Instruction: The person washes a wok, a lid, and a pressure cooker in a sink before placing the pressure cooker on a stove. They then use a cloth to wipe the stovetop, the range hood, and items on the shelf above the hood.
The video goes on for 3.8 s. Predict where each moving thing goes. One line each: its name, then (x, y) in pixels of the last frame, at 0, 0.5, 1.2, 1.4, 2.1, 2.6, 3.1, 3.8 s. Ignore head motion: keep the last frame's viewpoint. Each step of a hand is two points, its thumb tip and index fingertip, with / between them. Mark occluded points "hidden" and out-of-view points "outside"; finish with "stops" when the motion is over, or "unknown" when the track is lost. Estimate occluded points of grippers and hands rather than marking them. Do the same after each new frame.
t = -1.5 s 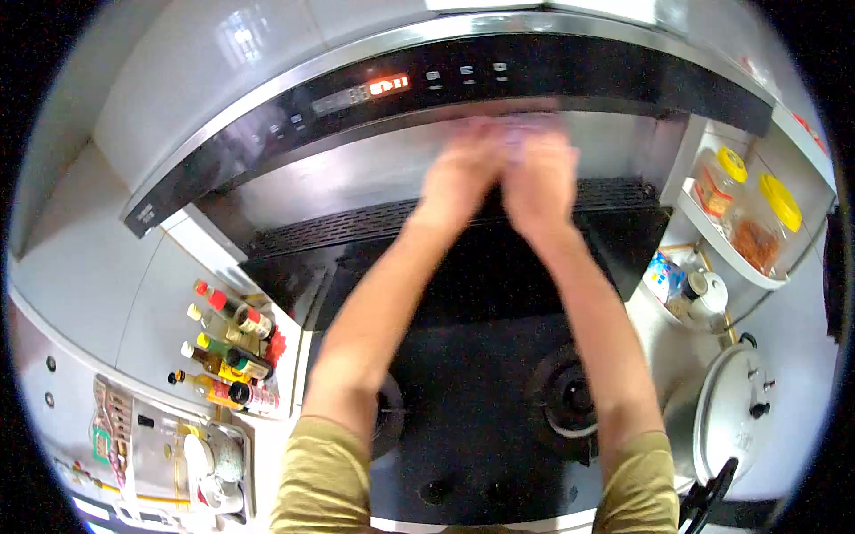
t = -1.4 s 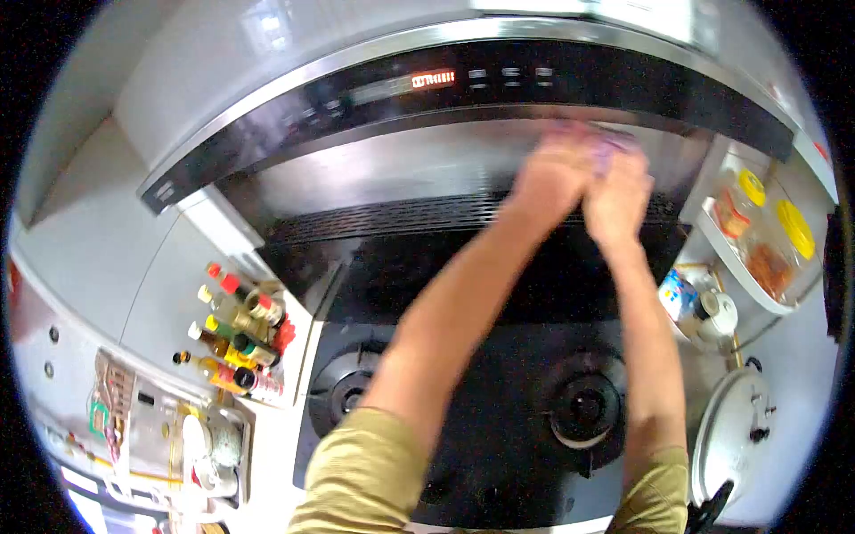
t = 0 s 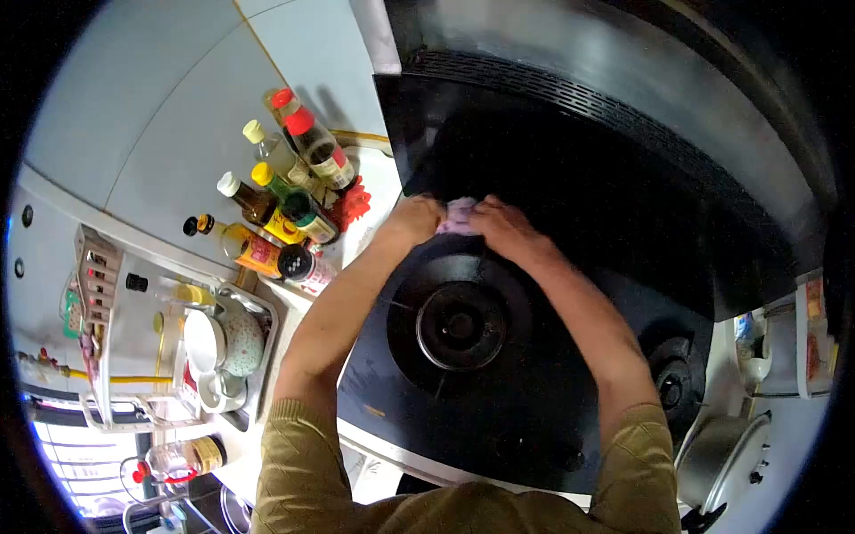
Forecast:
purple cleaning cloth: (460, 216) (530, 258) (566, 326) (518, 235) (576, 320) (554, 402) (553, 417) (590, 304)
left hand: (444, 222)/(453, 218) (498, 239)/(498, 238) (568, 311)/(559, 299) (518, 252)/(515, 238) (586, 341)/(588, 325) (551, 402)/(555, 390) (555, 418)/(552, 406) (588, 316)/(586, 304)
right hand: (482, 230)/(469, 224) (576, 277)/(555, 269) (577, 320)/(576, 308) (540, 259)/(535, 246) (596, 355)/(603, 341) (557, 408)/(560, 395) (563, 426)/(561, 408) (610, 318)/(607, 313)

